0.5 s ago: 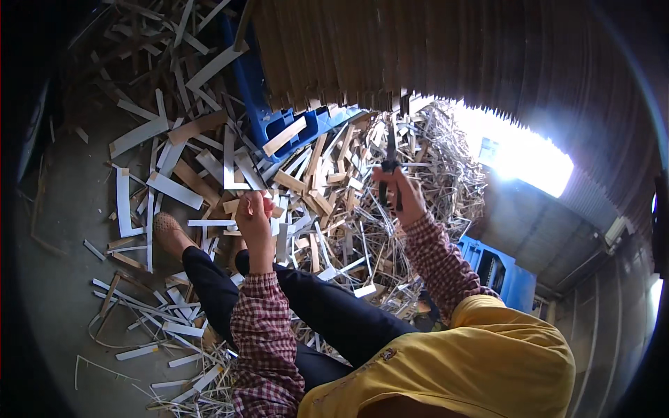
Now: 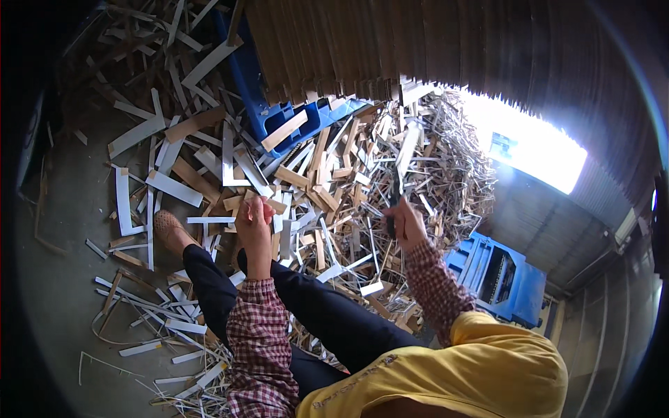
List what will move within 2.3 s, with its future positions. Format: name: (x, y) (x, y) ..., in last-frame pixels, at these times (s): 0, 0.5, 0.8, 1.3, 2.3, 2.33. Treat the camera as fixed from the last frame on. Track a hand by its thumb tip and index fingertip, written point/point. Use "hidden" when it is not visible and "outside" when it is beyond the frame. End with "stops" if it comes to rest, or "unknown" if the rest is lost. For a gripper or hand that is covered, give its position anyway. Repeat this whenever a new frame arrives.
black pliers: (396, 199) (406, 158) (364, 154) (372, 47) (367, 114) (363, 116)
small red tool: (267, 212) (273, 212) (265, 210) (254, 206) (263, 191) (263, 195)
white cardboard strip: (408, 148) (428, 104) hidden hidden hidden hidden
left hand: (258, 198)/(266, 201) (263, 200)/(271, 205) (257, 195)/(268, 201) (241, 194)/(254, 197) (252, 181)/(260, 185) (252, 184)/(258, 187)
right hand: (405, 190)/(388, 201) (417, 164)/(399, 168) (381, 152)/(358, 159) (387, 37)/(355, 51) (373, 110)/(370, 130) (374, 113)/(372, 135)

